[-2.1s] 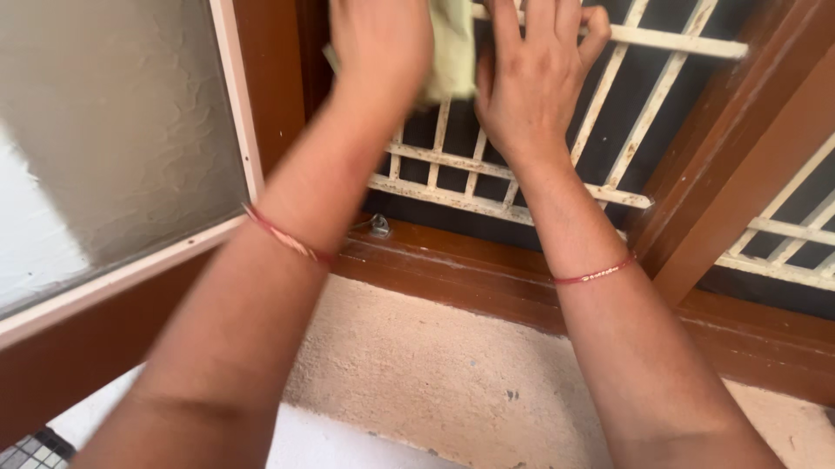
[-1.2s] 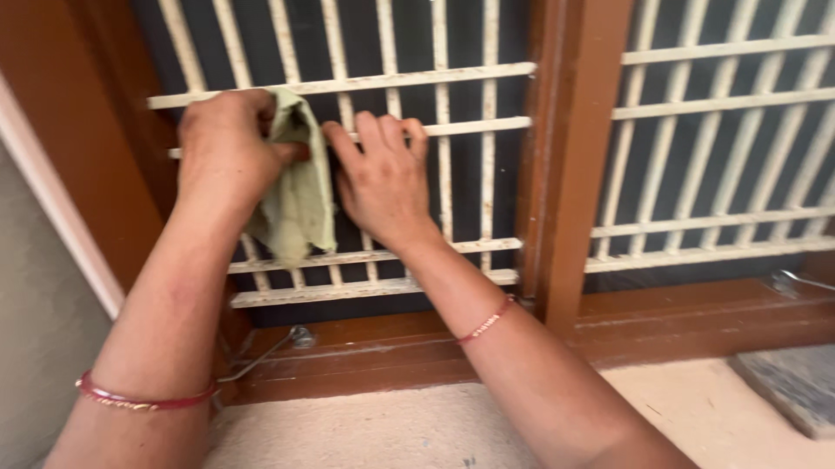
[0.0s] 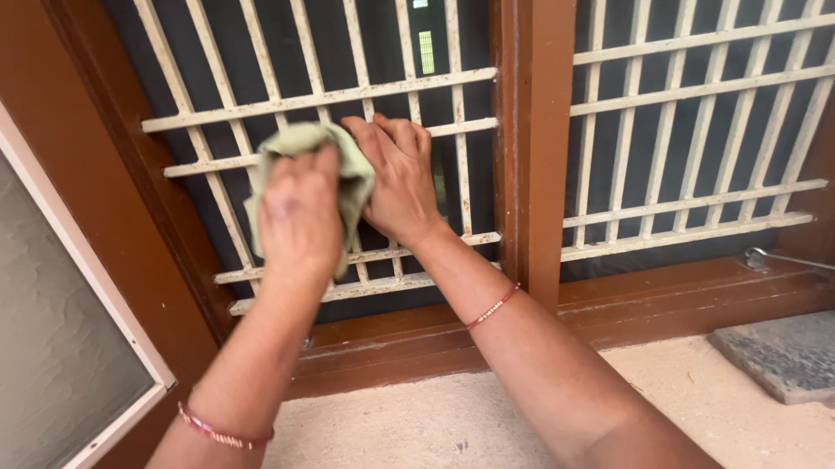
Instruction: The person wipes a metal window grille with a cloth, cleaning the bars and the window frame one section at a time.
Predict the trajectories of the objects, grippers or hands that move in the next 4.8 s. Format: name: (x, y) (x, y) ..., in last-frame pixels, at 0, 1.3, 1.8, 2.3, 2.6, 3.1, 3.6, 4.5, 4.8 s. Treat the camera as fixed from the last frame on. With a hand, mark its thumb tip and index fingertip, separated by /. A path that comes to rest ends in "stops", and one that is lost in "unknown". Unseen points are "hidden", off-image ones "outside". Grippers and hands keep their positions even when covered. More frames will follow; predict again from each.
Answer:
light green cloth: (320, 163) (380, 158) (413, 147) (447, 147) (461, 191) (445, 146) (457, 163) (472, 180) (449, 171)
left hand: (336, 174)/(329, 149) (394, 177)/(399, 155) (419, 168)/(422, 140) (439, 138)/(457, 110) (449, 140)/(463, 103) (338, 187)/(314, 143) (357, 202)/(313, 155) (364, 220)/(343, 199) (359, 216)/(336, 198)
right hand: (344, 165)/(353, 120) (425, 204)/(421, 160) (456, 178)/(452, 126) (489, 134)/(493, 86) (456, 126)/(499, 107) (478, 157)/(460, 128) (484, 197)/(453, 161) (477, 209)/(486, 190) (467, 196)/(462, 173)

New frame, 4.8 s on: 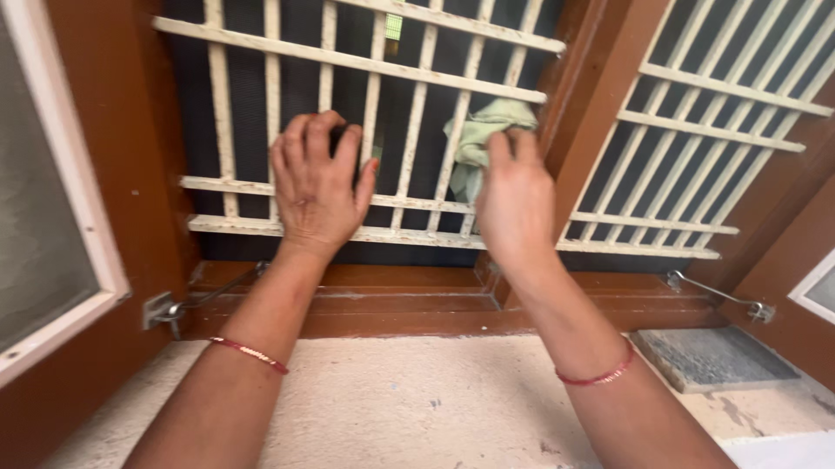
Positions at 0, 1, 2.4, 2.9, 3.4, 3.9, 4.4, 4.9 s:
light green cloth: (483, 141) (477, 133) (487, 142) (474, 151) (468, 189) (459, 195) (462, 167) (463, 175)
left hand: (373, 162)/(354, 134) (358, 213)/(350, 171) (350, 215)/(346, 186) (346, 213)/(343, 182) stops
right hand: (493, 171)/(496, 147) (499, 168)/(492, 145) (527, 156)/(502, 139) (509, 172)/(486, 158) (498, 210)/(490, 185) (463, 219)/(455, 199) (450, 188)/(430, 175) (461, 202)/(429, 185)

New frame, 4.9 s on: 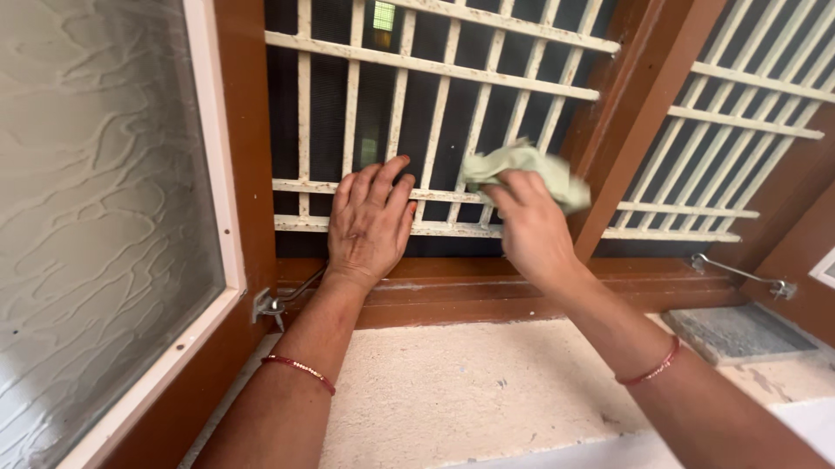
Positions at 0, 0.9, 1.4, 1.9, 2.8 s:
light green cloth: (524, 169) (511, 180) (517, 183) (491, 185) (470, 102)
right hand: (522, 195)/(490, 180) (519, 207)/(492, 191) (512, 225)/(487, 191) (493, 221)/(468, 199) (478, 161)/(462, 138)

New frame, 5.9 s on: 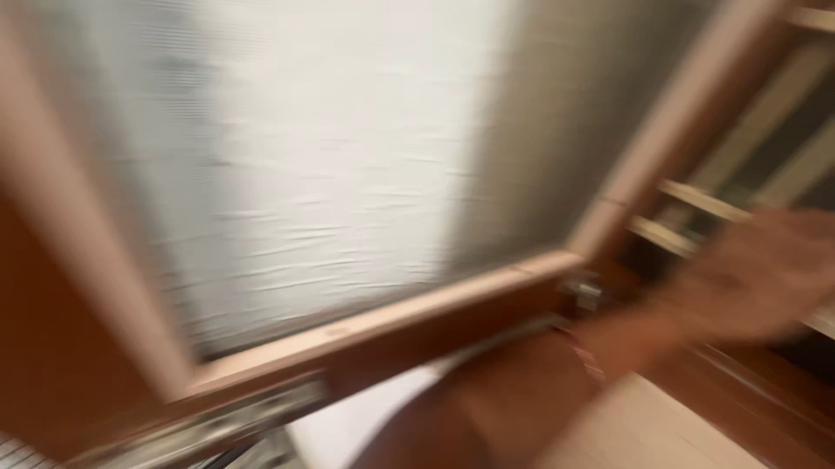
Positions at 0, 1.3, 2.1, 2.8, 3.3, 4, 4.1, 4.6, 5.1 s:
left hand: outside (799, 280)/outside (796, 270)/outside (787, 262)/outside (766, 234)/(817, 155) (788, 222)/(793, 143) (786, 222)/(792, 143) stops
right hand: (781, 230)/(773, 197) outside outside outside outside outside/(834, 197) outside outside outside

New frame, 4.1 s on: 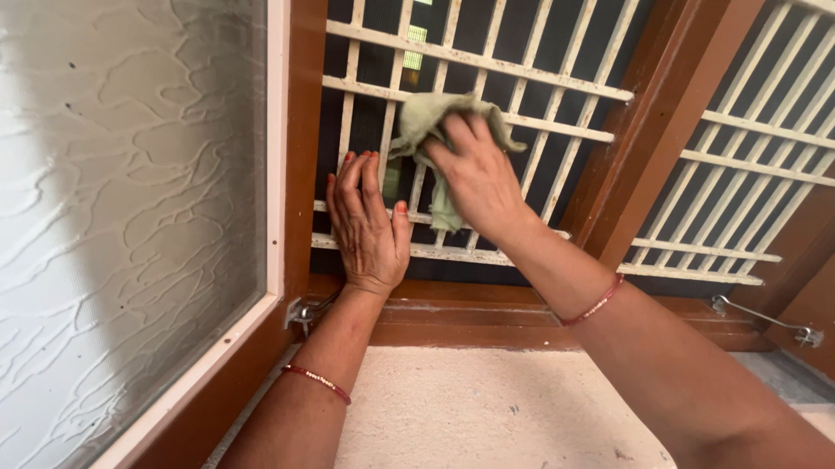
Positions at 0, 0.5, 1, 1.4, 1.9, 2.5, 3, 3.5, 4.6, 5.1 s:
light green cloth: (438, 137) (433, 148) (427, 182) (412, 117) (387, 118) (393, 171) (388, 162) (338, 165) (388, 189) (444, 334)
left hand: (399, 204)/(372, 153) (398, 205)/(370, 157) (397, 204)/(368, 156) (391, 199)/(360, 151) (377, 199)/(343, 148) (376, 206)/(348, 153) (379, 189)/(347, 143) (419, 194)/(395, 141) (416, 218)/(379, 187) (429, 257)/(417, 241)
right hand: (446, 166)/(434, 146) (452, 178)/(430, 151) (455, 196)/(416, 174) (425, 139)/(406, 117) (405, 150)/(383, 128) (398, 192)/(374, 178) (357, 208)/(344, 190) (329, 228)/(328, 217) (381, 216)/(359, 224) (436, 287)/(418, 262)

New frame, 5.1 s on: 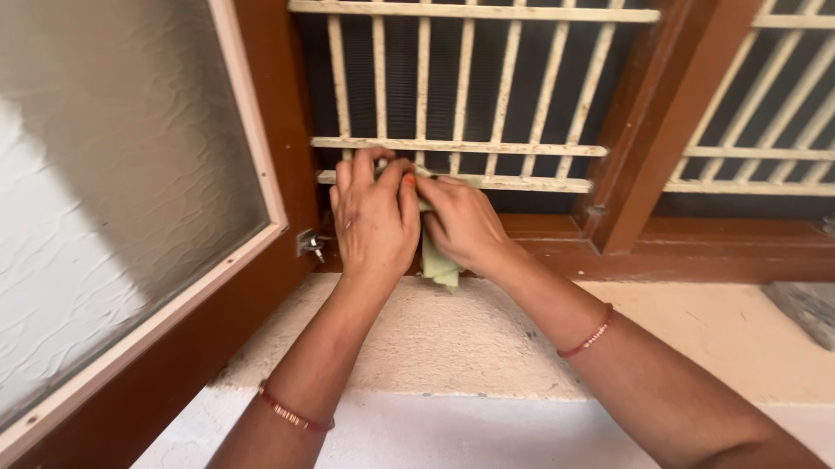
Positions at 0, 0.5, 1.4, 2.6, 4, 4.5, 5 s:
light green cloth: (436, 248) (482, 237) (609, 293) (586, 256) (564, 233) (542, 219) (525, 224)
left hand: (411, 175)/(404, 160) (434, 216)/(451, 187) (607, 221)/(618, 194) (590, 206)/(588, 180) (550, 223)/(545, 167) (549, 235)/(550, 179) (536, 231)/(533, 173)
right hand: (433, 205)/(414, 181) (499, 219)/(515, 206) (651, 198)/(673, 174) (662, 172)/(715, 137) (662, 181)/(690, 151) (661, 180)/(703, 151) (677, 174)/(705, 143)

